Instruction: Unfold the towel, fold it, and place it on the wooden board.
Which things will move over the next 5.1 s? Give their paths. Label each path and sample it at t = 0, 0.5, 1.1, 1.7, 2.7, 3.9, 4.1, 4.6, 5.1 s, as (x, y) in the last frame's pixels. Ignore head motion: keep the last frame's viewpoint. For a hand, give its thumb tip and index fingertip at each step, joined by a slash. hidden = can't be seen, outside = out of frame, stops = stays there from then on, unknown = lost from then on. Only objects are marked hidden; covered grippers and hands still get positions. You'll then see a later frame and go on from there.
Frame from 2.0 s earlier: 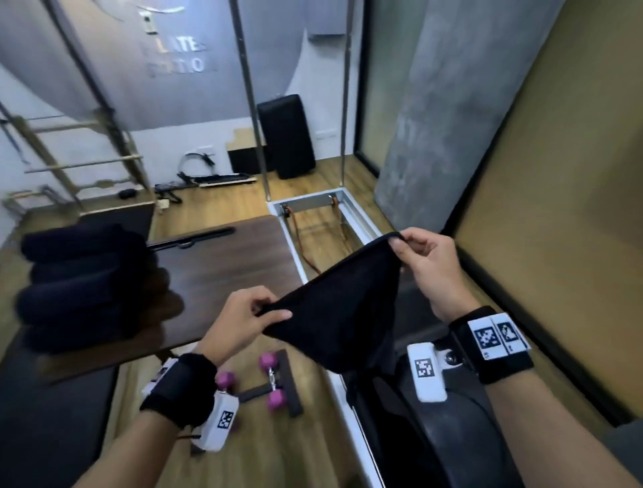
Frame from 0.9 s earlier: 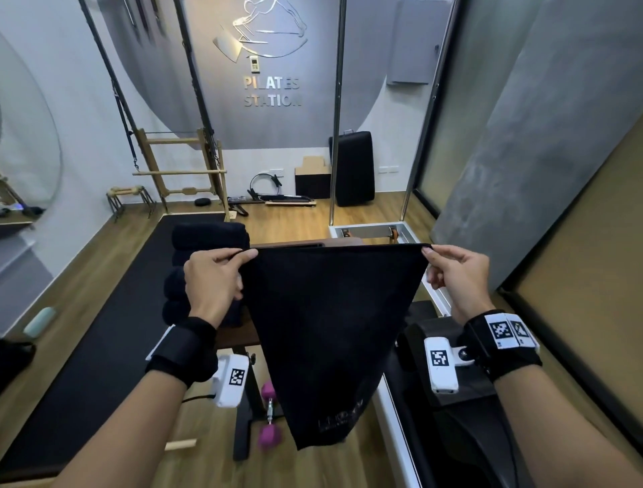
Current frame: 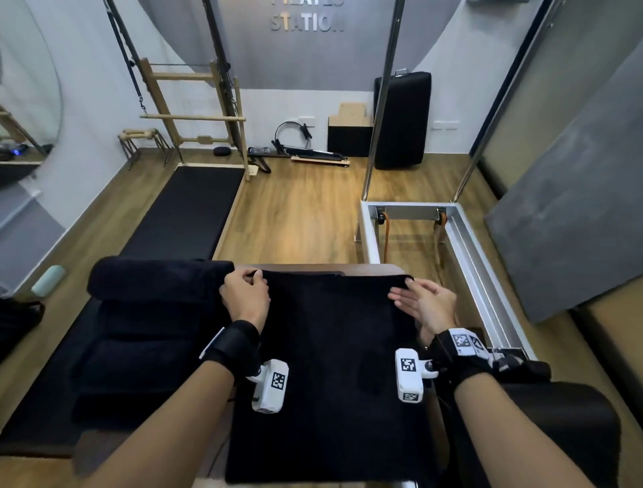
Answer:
dark navy towel with white logo: (334, 367) (336, 356) (325, 374) (328, 389) (326, 379) (328, 372) (328, 359) (341, 329) (334, 314)
left hand: (256, 271)/(263, 273) (273, 274)/(263, 264) (278, 371)/(274, 384) (269, 426)/(260, 435) (266, 378)/(259, 378) (269, 442)/(269, 446) (254, 405)/(253, 411) (251, 297)/(258, 294) (262, 273)/(262, 277)
right hand: (406, 279)/(406, 282) (393, 274)/(402, 260) (380, 362)/(378, 362) (409, 433)/(413, 444) (394, 386)/(404, 391) (389, 457)/(395, 437) (400, 429)/(403, 421) (418, 287)/(420, 286) (388, 269)/(390, 267)

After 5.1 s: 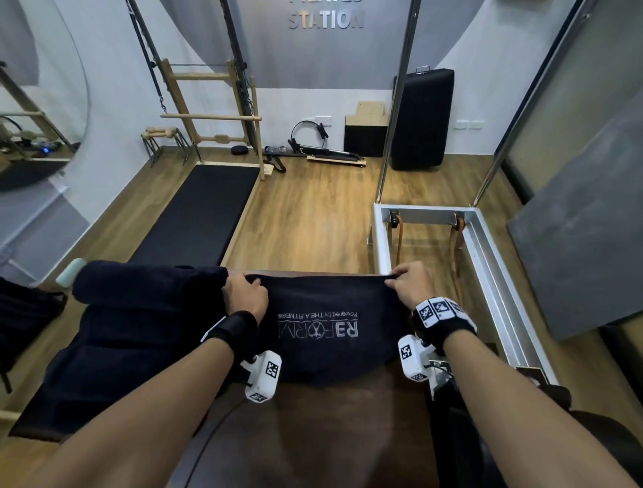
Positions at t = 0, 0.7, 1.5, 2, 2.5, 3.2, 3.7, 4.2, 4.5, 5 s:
dark navy towel with white logo: (327, 327) (328, 325) (284, 333) (280, 402) (283, 471) (300, 348) (312, 400) (319, 356) (322, 360) (318, 371)
left hand: (255, 281)/(254, 285) (255, 282)/(252, 275) (139, 253)/(134, 255) (122, 286)/(126, 274) (78, 316)/(93, 306) (149, 327)/(158, 320) (197, 367)/(199, 371) (240, 308)/(240, 312) (278, 316)/(273, 312) (326, 388)/(313, 393)
right hand: (388, 282)/(390, 279) (397, 278)/(400, 278) (480, 269)/(485, 275) (487, 323)/(483, 330) (546, 342)/(555, 358) (481, 358)/(471, 360) (434, 397)/(438, 399) (400, 321)/(407, 322) (383, 325)/(382, 323) (383, 395)/(379, 399)

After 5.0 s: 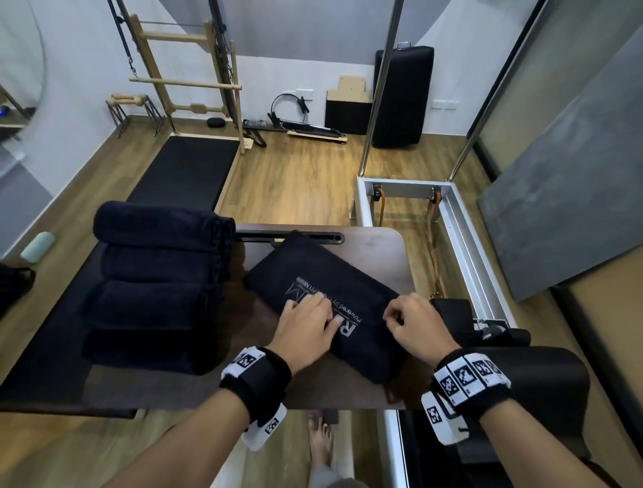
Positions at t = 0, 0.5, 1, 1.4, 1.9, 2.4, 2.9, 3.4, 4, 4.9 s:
dark navy towel with white logo: (332, 302) (336, 322) (334, 331) (333, 330) (334, 327) (333, 324) (337, 319) (335, 311) (335, 300) (334, 283)
left hand: (341, 314)/(329, 320) (318, 370)/(315, 336) (299, 421)/(312, 401) (304, 392)/(305, 390) (295, 379)/(303, 390) (308, 370)/(299, 374) (328, 377)/(328, 362) (319, 343)/(321, 346) (324, 335)/(320, 327) (313, 301)/(316, 291)
right hand: (389, 319)/(385, 322) (357, 405)/(353, 389) (362, 422)/(356, 400) (364, 399)/(359, 394) (367, 380)/(361, 380) (360, 384)/(355, 384) (371, 368)/(356, 361) (353, 373)/(352, 357) (356, 324)/(352, 320) (353, 292)/(350, 286)

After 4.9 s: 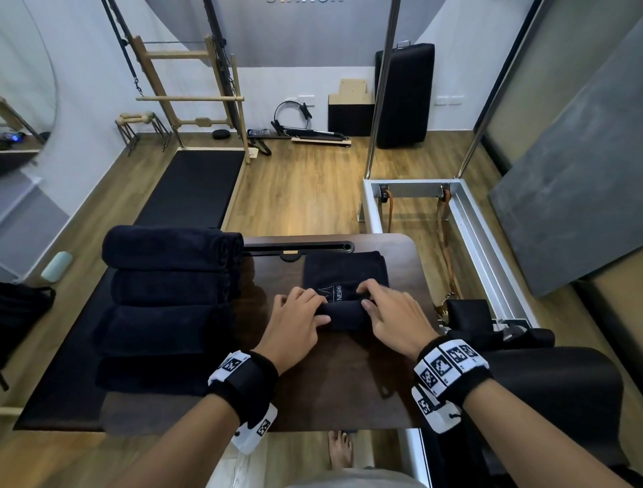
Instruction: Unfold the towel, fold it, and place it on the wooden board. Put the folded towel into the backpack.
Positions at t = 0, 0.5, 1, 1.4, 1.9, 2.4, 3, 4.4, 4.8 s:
dark navy towel with white logo: (345, 294) (342, 283) (342, 268) (346, 260) (347, 262) (329, 248) (112, 289) (82, 314) hidden
left hand: (323, 313)/(326, 303) (313, 279)/(321, 275) (320, 261)/(307, 252) (321, 244)/(303, 256) (317, 238)/(304, 251) (294, 223)/(281, 233) (81, 238)/(84, 253) (197, 324)/(212, 334) outside
right hand: (364, 303)/(361, 297) (357, 289)/(351, 285) (360, 268)/(361, 259) (370, 252)/(381, 267) (371, 256)/(375, 268) (367, 247)/(370, 243) (176, 267)/(207, 266) (288, 335)/(305, 317) outside

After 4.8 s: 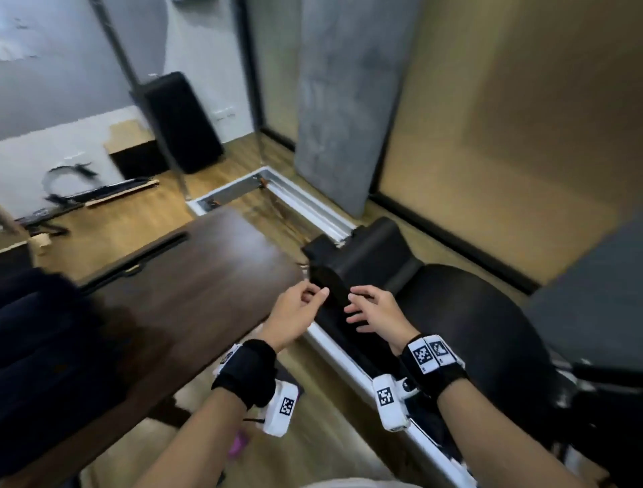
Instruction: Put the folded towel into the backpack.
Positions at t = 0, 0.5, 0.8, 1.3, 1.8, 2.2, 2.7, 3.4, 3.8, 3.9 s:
black zippered bag: (608, 428) (608, 428) (608, 428) (634, 454) (615, 455) (611, 441) (590, 396) (477, 265) (489, 308) (518, 326)
left hand: (336, 290)/(332, 299) (562, 334)/(551, 341) (625, 375)/(615, 380) (622, 435)/(614, 428) (617, 421)/(614, 424) (622, 385)/(633, 392) (596, 319)/(606, 311) (458, 213)/(458, 200) (469, 264)/(470, 242) (493, 280)/(494, 256)
right hand: (359, 296)/(356, 293) (572, 354)/(563, 352) outside/(632, 413) outside outside outside outside (584, 247)/(585, 220) (613, 287)/(612, 256) outside

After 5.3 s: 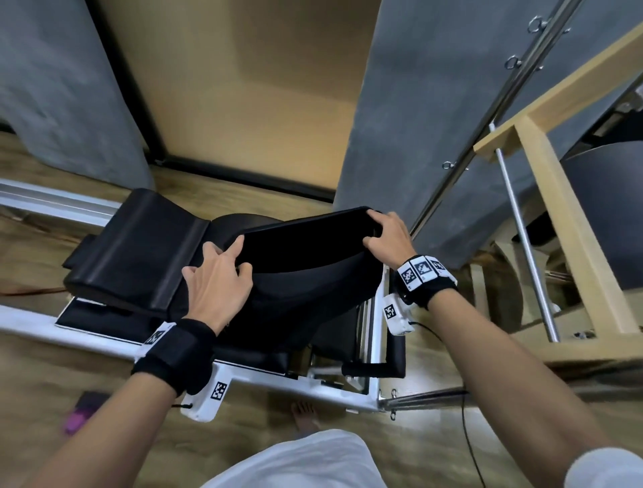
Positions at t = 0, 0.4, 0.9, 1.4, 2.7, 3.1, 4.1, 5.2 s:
black zippered bag: (306, 277) (267, 271) (116, 289) outside outside outside outside outside
left hand: (239, 261)/(237, 233) (190, 259)/(185, 232) outside outside outside outside unknown
right hand: (367, 241)/(370, 212) (323, 231)/(324, 204) (177, 199)/(163, 169) outside outside outside outside outside

